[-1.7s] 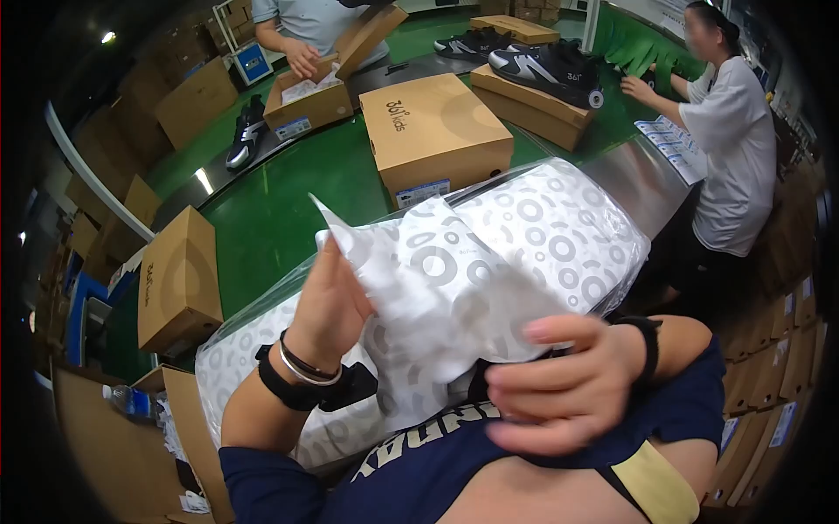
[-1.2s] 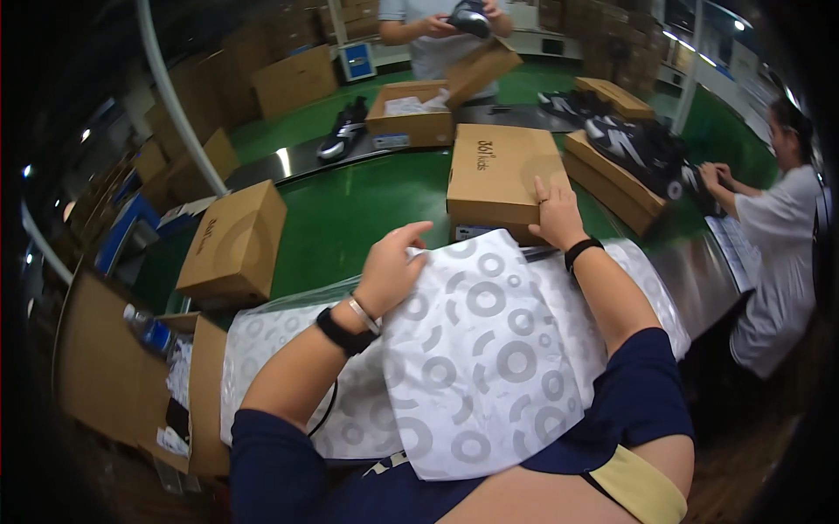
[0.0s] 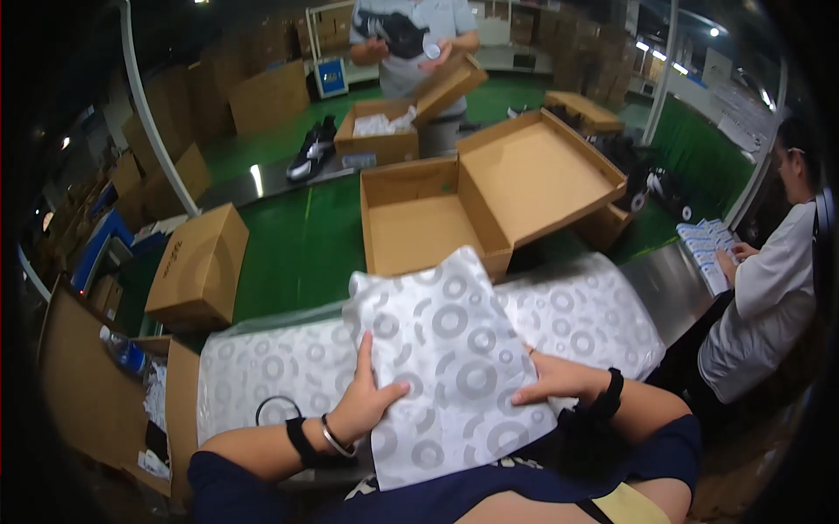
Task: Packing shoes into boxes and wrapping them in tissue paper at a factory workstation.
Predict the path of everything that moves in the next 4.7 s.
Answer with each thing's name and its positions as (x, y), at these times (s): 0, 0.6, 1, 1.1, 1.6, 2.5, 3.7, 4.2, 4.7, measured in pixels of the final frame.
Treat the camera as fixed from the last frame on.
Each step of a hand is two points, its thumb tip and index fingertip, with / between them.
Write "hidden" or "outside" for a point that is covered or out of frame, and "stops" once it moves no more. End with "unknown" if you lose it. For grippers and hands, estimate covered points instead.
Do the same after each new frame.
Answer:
brown 361 kids shoebox: (439, 223) (439, 223) (425, 222) (419, 222) (411, 230) (414, 234) (315, 244) stops
brown 361 kids shoebox: (604, 227) (604, 227) (604, 227) (604, 227) (604, 227) (604, 227) (542, 219) (508, 231) (508, 231)
patterned tissue-wrapped pair of shoes: (448, 367) (438, 194) (411, 218) (411, 218) (411, 218) (411, 218) hidden hidden hidden
black sneaker with round tag: (629, 181) (629, 181) (629, 181) (629, 181) (629, 181) (629, 181) (629, 181) (629, 181) (563, 206)
left hand: (405, 384)/(374, 332) (386, 182)/(387, 169) (221, 243)/(218, 234) (150, 283)/(147, 285) (177, 411)/(172, 412) (339, 236)/(314, 218) (280, 344)/(283, 340) unknown
right hand: (514, 396)/(504, 343) (481, 197)/(473, 195) (444, 284)/(440, 257) (446, 282)/(443, 252) (449, 286)/(446, 266) (512, 268)/(523, 249) (512, 237)/(533, 240) (526, 203)/(547, 166) (572, 158)/(570, 141)

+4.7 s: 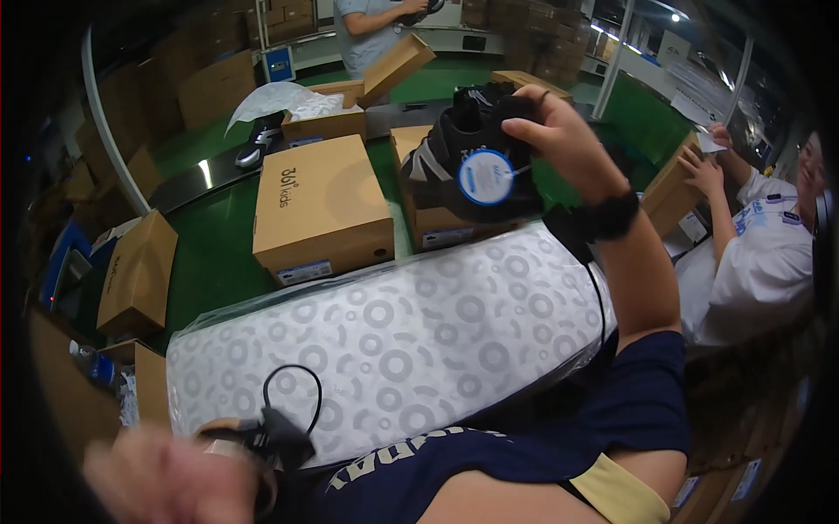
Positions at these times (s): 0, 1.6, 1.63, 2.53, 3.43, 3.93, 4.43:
brown 361 kids shoebox: (435, 203) (435, 203) (435, 203) (435, 203) (435, 203) (435, 203) (389, 189)
white patterned tissue sheet: (387, 341) (433, 347) (428, 345) (392, 352) (363, 359) (405, 349) (416, 336)
black and silver sneaker: hidden hidden hidden (458, 242) (439, 344) hidden hidden
left hand: outside/(130, 449) (368, 341)/(349, 262) (365, 340)/(348, 261) (365, 371)/(374, 320) (356, 301)/(340, 241) (332, 272)/(329, 219) (365, 310)/(347, 240)
right hand: (494, 124)/(493, 108) (401, 232)/(370, 229) (422, 196)/(400, 218) (481, 283)/(484, 242) (538, 299)/(530, 296) (460, 202)/(457, 185) (452, 190)/(447, 159)

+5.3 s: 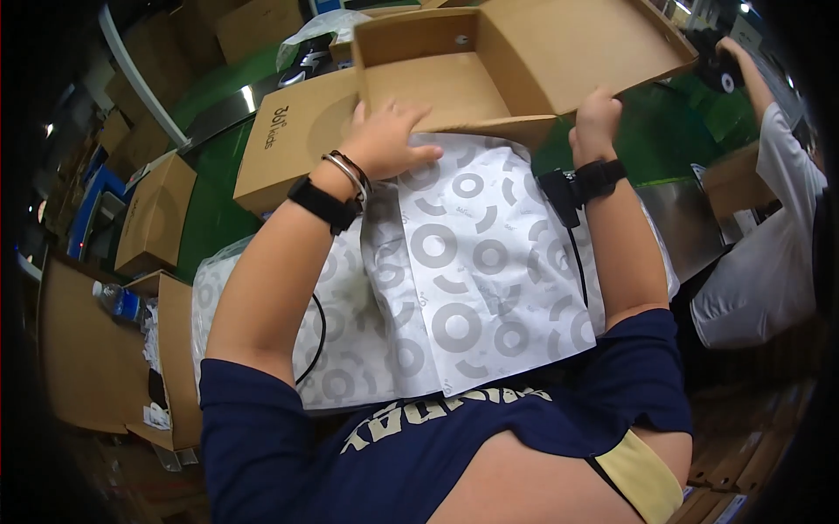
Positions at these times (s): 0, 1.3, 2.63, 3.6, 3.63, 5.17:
brown 361 kids shoebox: (459, 76) (451, 149) (430, 123) (444, 108) (438, 109) (320, 125)
brown 361 kids shoebox: hidden (641, 130) (641, 130) (600, 115) (592, 113) (503, 107)
white patterned tissue sheet: (475, 262) (429, 88) (415, 110) hidden hidden hidden
black sneaker with round tag: (714, 59) (714, 59) (714, 59) (714, 59) (714, 59) (468, 296)
left hand: (431, 156)/(427, 107) (390, 101)/(400, 106) (371, 156)/(348, 141) (428, 182)/(428, 137) (420, 182)/(420, 136) (380, 309)/(387, 302)
right hand: (605, 85)/(591, 90) (466, 106)/(476, 95) (562, 168)/(578, 154) (582, 114)/(609, 137) (570, 115)/(596, 134) (422, 159)/(417, 135)

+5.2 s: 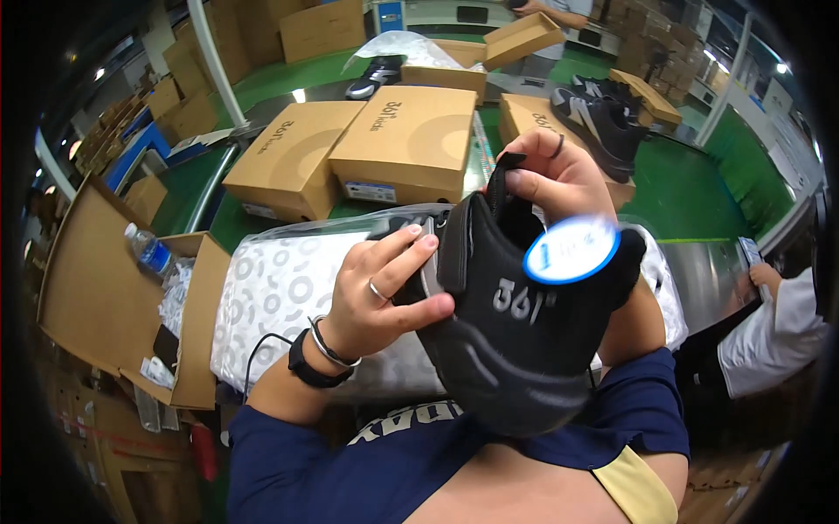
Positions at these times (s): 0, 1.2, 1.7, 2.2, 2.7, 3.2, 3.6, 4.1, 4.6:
white patterned tissue sheet: (315, 295) (315, 295) (315, 295) (315, 295) (315, 295) (315, 295) (441, 148) (558, 289) (554, 307)
black sneaker with round tag: (511, 308) (469, 296) (465, 291) (462, 291) (465, 290) (465, 290) (502, 297) hidden hidden
right hand: (504, 177)/(502, 157) (481, 223)/(480, 208) (479, 224)/(476, 210) (477, 223)/(474, 209) (478, 223)/(476, 208) (480, 219)/(478, 205) (461, 168)/(455, 142) (601, 262)/(602, 247) (579, 135)/(588, 116)

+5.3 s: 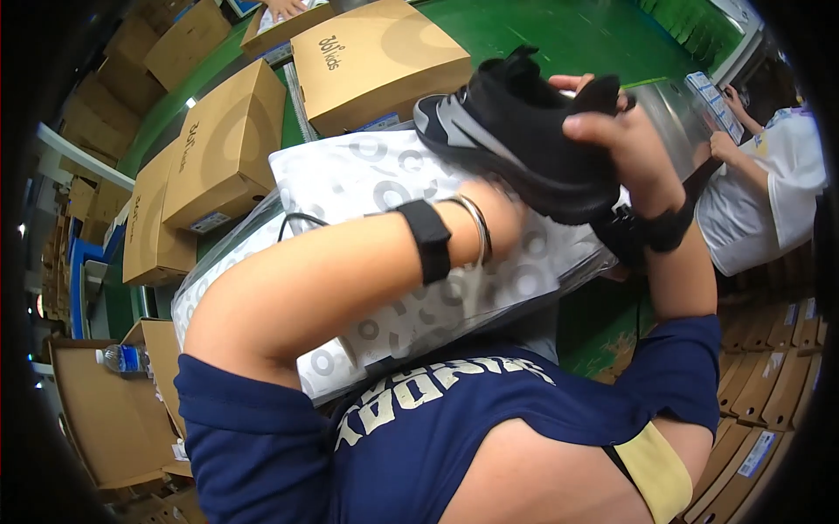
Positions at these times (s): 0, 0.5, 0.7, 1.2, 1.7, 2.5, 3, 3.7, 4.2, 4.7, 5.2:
white patterned tissue sheet: (380, 196) (378, 247) (378, 245) (385, 258) (404, 266) (569, 190) (512, 245) (483, 227) (480, 227) (477, 211) (492, 199)
black and silver sneaker: (522, 138) (488, 220) (488, 220) (488, 220) (522, 224) (497, 256) (467, 156) (453, 174) hidden hidden hidden
left hand: (497, 241)/(502, 220) (376, 246)/(379, 191) (381, 243)/(382, 192) (387, 236)/(390, 190) (480, 204)/(496, 130) (539, 187)/(524, 129) (480, 213)/(455, 121) (379, 201)/(335, 144) (341, 114)/(314, 130) (397, 191)/(328, 139) (410, 184)/(338, 136)
right hand: (568, 130)/(558, 99) (592, 214)/(607, 173) (593, 228)/(607, 173) (595, 188)/(597, 187) (623, 139)/(630, 114) (657, 141)/(652, 117) (599, 190)/(566, 117) (508, 123)/(491, 115) (412, 95)/(382, 82) (486, 91)/(456, 71) (487, 69)/(472, 56)

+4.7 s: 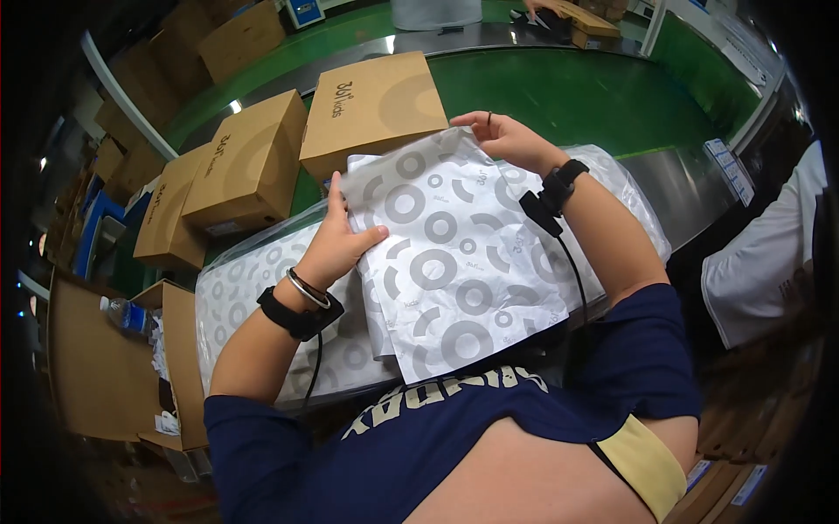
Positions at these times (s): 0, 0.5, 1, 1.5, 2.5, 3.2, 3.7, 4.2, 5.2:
brown 361 kids shoebox: (374, 111) (374, 111) (380, 110) (417, 100) (411, 122) (388, 124) (394, 121) (390, 109) (433, 109)
white patterned tissue sheet: (452, 255) (467, 247) (474, 243) (474, 243) (395, 89) (391, 101) (391, 101) hidden hidden
black and silver sneaker: hidden hidden hidden hidden (427, 124) (412, 138) (412, 138) hidden hidden
left hand: (384, 229)/(338, 176) (395, 225)/(347, 175) (306, 137)/(322, 155) (356, 146)/(364, 154) (361, 98)/(357, 98) (186, 340)/(185, 344) (264, 121)/(271, 123) (349, 128)/(333, 114) (330, 123)/(329, 129)
right hand: (477, 150)/(455, 130) (481, 131)/(469, 117) (454, 138)/(450, 103) (528, 107)/(510, 124) (426, 99)/(438, 81) (422, 141)/(417, 129) (517, 153)/(523, 144) (457, 146)/(434, 116) (490, 103)/(498, 96)

